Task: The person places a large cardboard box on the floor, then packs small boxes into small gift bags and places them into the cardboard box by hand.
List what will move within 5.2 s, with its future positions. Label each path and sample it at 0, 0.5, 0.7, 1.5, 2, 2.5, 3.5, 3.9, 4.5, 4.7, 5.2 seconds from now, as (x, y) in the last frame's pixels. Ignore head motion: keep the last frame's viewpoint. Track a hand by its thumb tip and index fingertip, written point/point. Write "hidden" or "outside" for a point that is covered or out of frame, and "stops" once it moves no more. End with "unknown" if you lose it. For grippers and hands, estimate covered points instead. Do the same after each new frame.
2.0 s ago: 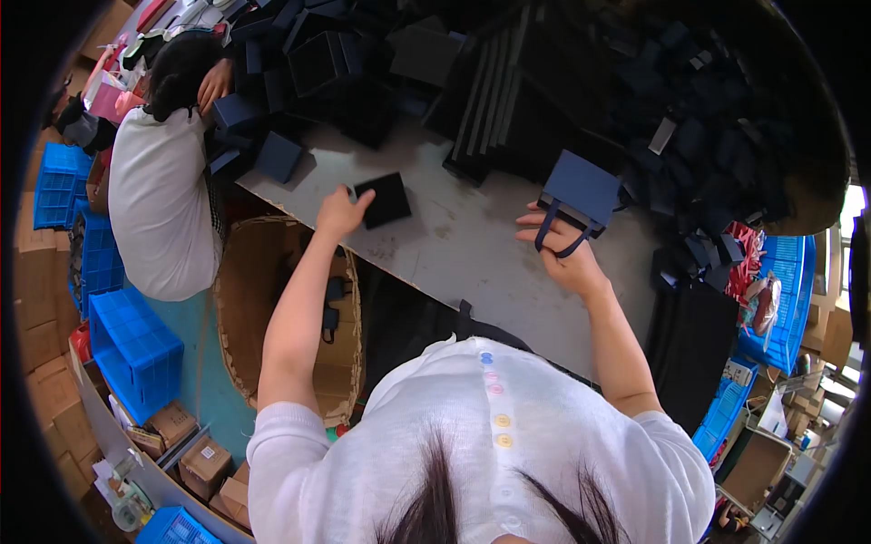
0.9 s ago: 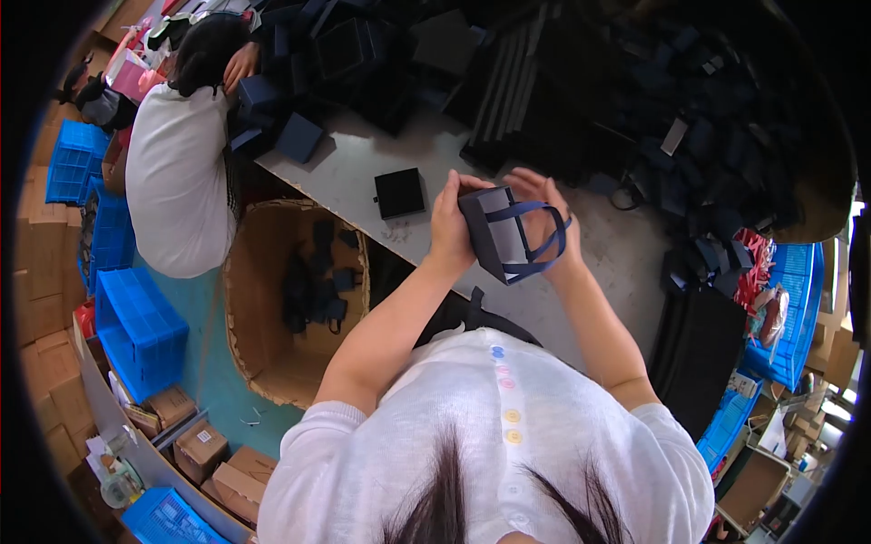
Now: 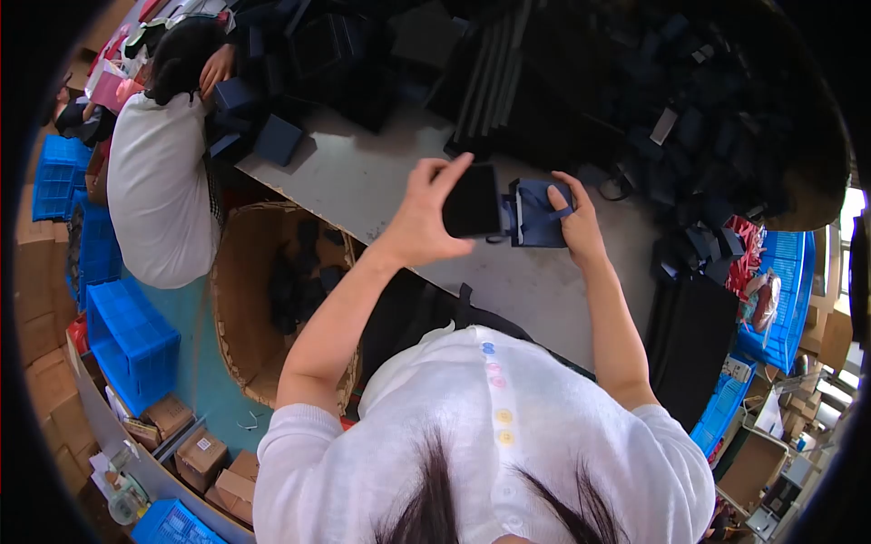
small navy box with black insert: (471, 201) (498, 210) (504, 226) hidden hidden hidden hidden hidden hidden hidden hidden
navy gift bag: hidden hidden hidden hidden (661, 230) (554, 243) (452, 186) (495, 192) (504, 201) (533, 216) (516, 229)
small navy box with black insert: (279, 140) (279, 140) (279, 140) (279, 140) (279, 140) (279, 140) (279, 140) (298, 150) (404, 222) (407, 219) (464, 224)
left hand: (469, 239)/(474, 158) (482, 241)/(500, 166) (487, 257)/(505, 192) (344, 274)/(332, 251) (478, 247)/(476, 218) (545, 270)/(557, 225) (437, 237)/(398, 164) (317, 159)/(268, 136) (388, 215)/(433, 195) (388, 233)/(437, 205) (462, 259)/(470, 190)
right hand: (553, 188)/(555, 173) (556, 191)/(558, 178) (556, 197)/(555, 186) (698, 247)/(717, 228) (665, 237)/(673, 236) (582, 236)/(558, 204) (457, 163)/(443, 165) (504, 164)/(498, 164) (519, 174)/(516, 174) (553, 193)/(547, 192) (521, 210)/(528, 197)

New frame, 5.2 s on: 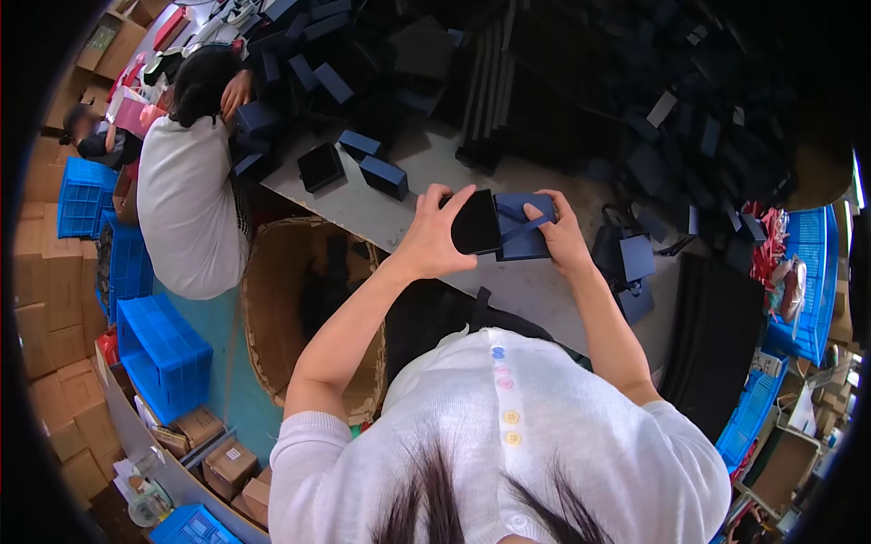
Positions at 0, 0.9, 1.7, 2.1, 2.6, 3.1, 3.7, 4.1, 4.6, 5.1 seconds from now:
navy gift bag: (636, 257) (615, 235) (484, 230) (539, 200) (537, 212) (535, 219) (524, 237) (493, 265) hidden hidden
small navy box with black insert: (384, 177) (384, 177) (384, 177) (388, 179) (423, 226) (409, 220) (478, 248) hidden hidden hidden
navy gift bag: hidden hidden (609, 246) (609, 246) (609, 246) (609, 246) (609, 246) (609, 246) (609, 245) (516, 242)
left hand: (473, 256)/(475, 189) (439, 282)/(429, 254) (515, 265)/(457, 192) (378, 185)/(387, 161) (413, 212)/(409, 185) (430, 241)/(388, 204) (471, 285)/(484, 219) (491, 244)/(484, 197) (341, 262)/(326, 243) (521, 277)/(509, 205)
right hand: (528, 206)/(536, 194) (600, 252)/(642, 207) (513, 183)/(498, 191) (556, 175)/(542, 176) (557, 184)/(544, 182) (554, 192)/(549, 188) (533, 208)/(529, 206) (508, 236)/(507, 237) (605, 269)/(609, 225) (516, 228)/(511, 223)

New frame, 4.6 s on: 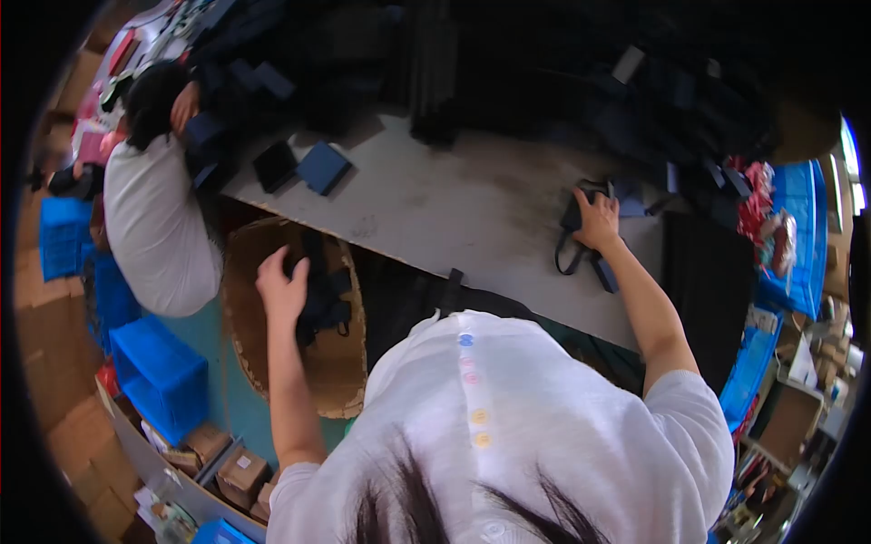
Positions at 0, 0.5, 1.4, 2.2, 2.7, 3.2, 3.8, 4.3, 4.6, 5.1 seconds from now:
navy gift bag: (582, 211) (472, 222) (495, 189) (496, 190) (490, 209) (486, 218) hidden hidden hidden hidden
small navy box with black insert: (324, 167) (324, 167) (315, 161) (387, 208) (438, 221) (444, 226) hidden hidden hidden hidden
navy gift bag: (631, 203) (631, 203) (631, 203) (631, 203) (631, 203) (631, 203) (633, 190) (466, 204) (478, 194) (469, 199)
small navy box with black insert: (275, 166) (275, 166) (275, 166) (275, 166) (275, 166) (275, 166) (275, 166) (275, 166) (275, 166) (296, 176)
left hand: (304, 262)/(286, 245) (487, 257)/(462, 182) (339, 184)/(327, 150) (399, 218)/(356, 187) (442, 255)/(436, 181) (451, 259)/(446, 186) (371, 265)/(352, 232) (499, 245)/(452, 164) (359, 194)/(322, 159) (316, 204)/(301, 172)
right hand: (581, 236)/(581, 189) (474, 205)/(469, 200) (511, 158)/(494, 167) (516, 159)/(505, 168) (492, 177)/(495, 178) (496, 189)/(504, 182) (610, 184)/(643, 174) (489, 166)/(474, 177) (498, 151)/(474, 167) (487, 158)/(472, 174)

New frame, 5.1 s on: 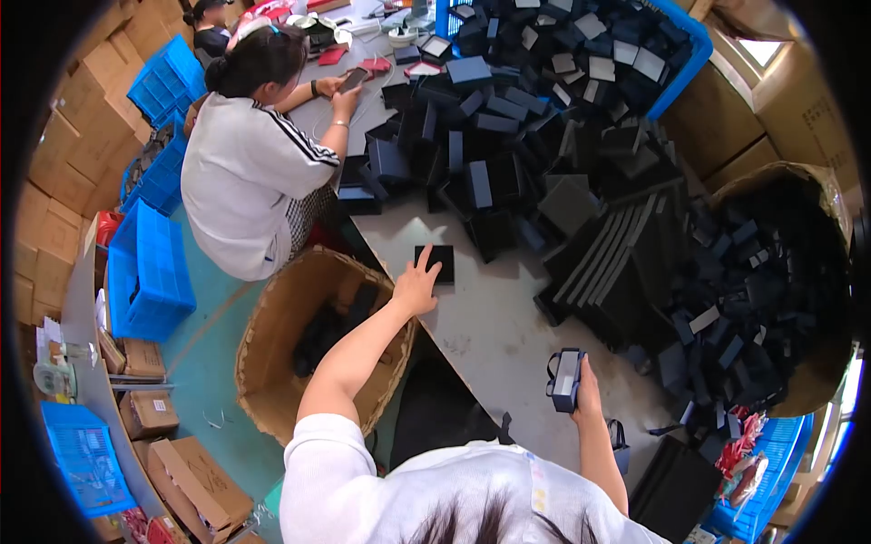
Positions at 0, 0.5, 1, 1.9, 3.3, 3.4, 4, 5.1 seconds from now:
navy gift bag: (568, 379) (575, 379) (566, 400) hidden hidden hidden hidden hidden
small navy box with black insert: (434, 264) (503, 324) (533, 394) hidden hidden hidden hidden hidden
navy gift bag: (621, 460) (621, 460) (621, 460) (545, 409) (613, 403) (599, 401) (576, 395) hidden
small navy box with black insert: hidden hidden hidden hidden (545, 337) (563, 356) (563, 395) hidden
left hand: (436, 298)/(441, 264) (493, 351)/(500, 298) (515, 417)/(549, 369) (558, 443)/(564, 389) (535, 358)/(537, 313) (549, 381)/(565, 328) (544, 413)/(575, 370) (553, 400)/(554, 384)
right hand: (590, 355)/(571, 358) (594, 355)/(583, 356) (576, 375)/(574, 375) (563, 433)/(603, 371) (645, 391)/(645, 380) (632, 385)/(629, 376) (614, 379)/(609, 374) (623, 398)/(627, 389)

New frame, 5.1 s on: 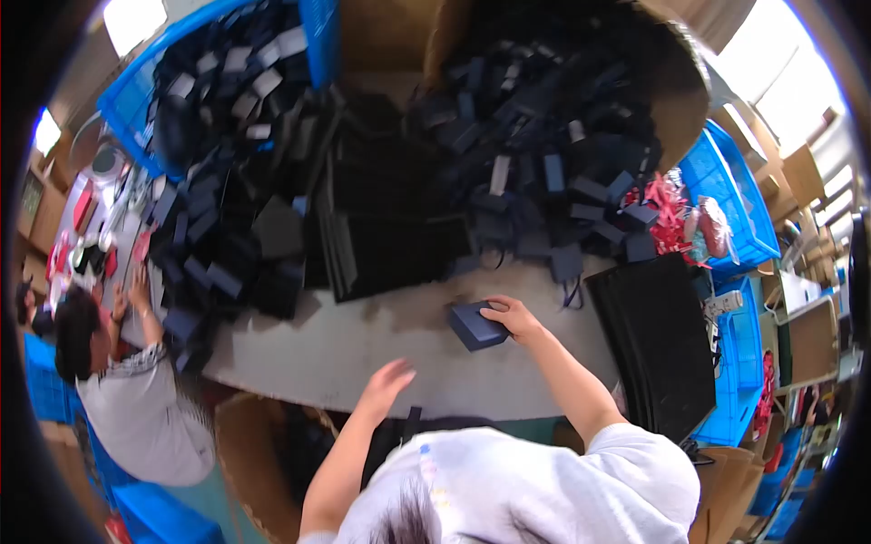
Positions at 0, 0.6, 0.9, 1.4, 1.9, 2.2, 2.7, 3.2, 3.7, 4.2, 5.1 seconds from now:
navy gift bag: (478, 324) (393, 367) (368, 353) (411, 326) (423, 334) (429, 335) (424, 350) (409, 376) hidden hidden hidden
small navy box with black insert: hidden hidden hidden (239, 292) (285, 355) (287, 353) (374, 370) hidden hidden hidden hidden
navy gift bag: hidden hidden hidden hidden hidden hidden hidden hidden (567, 253) (492, 309) (408, 346)
left hand: (414, 375)/(411, 360) (422, 382)/(374, 341) (393, 374)/(336, 337) (243, 304)/(227, 276) (311, 368)/(280, 355) (313, 355)/(282, 342) (378, 399)/(364, 345) (421, 379)/(396, 335) (342, 426)/(326, 402) (425, 383)/(409, 336) (409, 381)/(368, 325)
right hand: (486, 310)/(488, 298) (387, 356)/(375, 339) (374, 311)/(369, 314) (413, 293)/(404, 298) (427, 302)/(418, 314) (437, 305)/(430, 307) (421, 322)/(420, 324) (413, 357)/(409, 352) (552, 263)/(586, 236) (492, 285)/(495, 294) (408, 325)/(397, 335)

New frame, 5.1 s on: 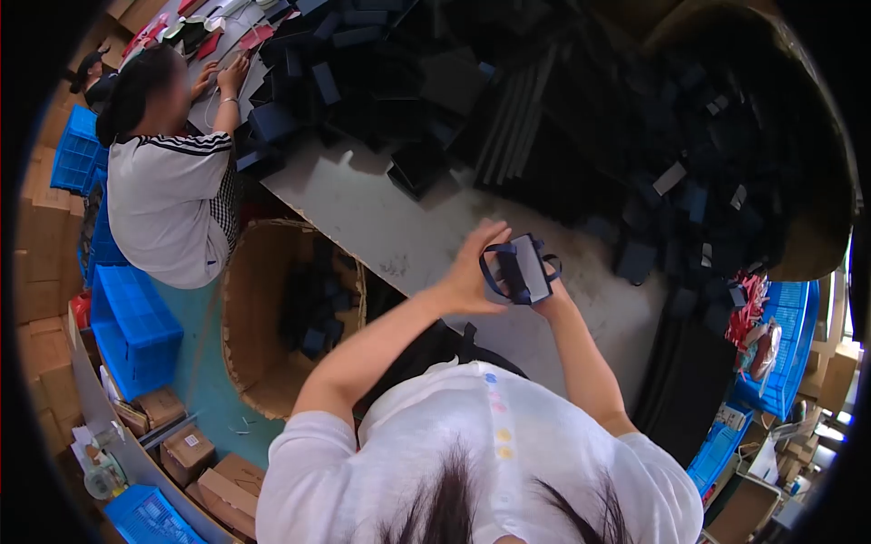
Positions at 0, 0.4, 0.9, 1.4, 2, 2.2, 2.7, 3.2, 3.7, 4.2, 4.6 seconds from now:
navy gift bag: (524, 269) (547, 259) (536, 270) (546, 280) (513, 294) hidden hidden hidden hidden hidden hidden
small navy box with black insert: hidden hidden (453, 233) (505, 272) hidden hidden hidden hidden hidden hidden hidden
navy gift bag: hidden hidden hidden hidden hidden hidden (536, 312) (528, 298) (555, 291) stops
small navy box with black insert: hidden hidden hidden (445, 237) (445, 237) (445, 237) (445, 237) (445, 237) (445, 237) (451, 269) (454, 267)
left hand: (512, 306)/(507, 228) (407, 174)/(443, 147) (455, 258)/(449, 202) (490, 301)/(509, 241) (517, 287)/(518, 251) (386, 304)/(380, 271) (518, 297)/(538, 303) (521, 331)/(518, 263) (452, 278)/(452, 221) (445, 300)/(463, 248) (449, 290)/(458, 239)
right hand: (530, 249)/(509, 250) (563, 238)/(545, 244) (559, 247)/(551, 249) (564, 258)/(558, 258) (512, 297)/(527, 264) (601, 265)/(650, 249) (547, 344)/(557, 283) (551, 278)/(553, 259) (573, 265)/(559, 261) (570, 271)/(561, 271) (567, 271)/(564, 273)

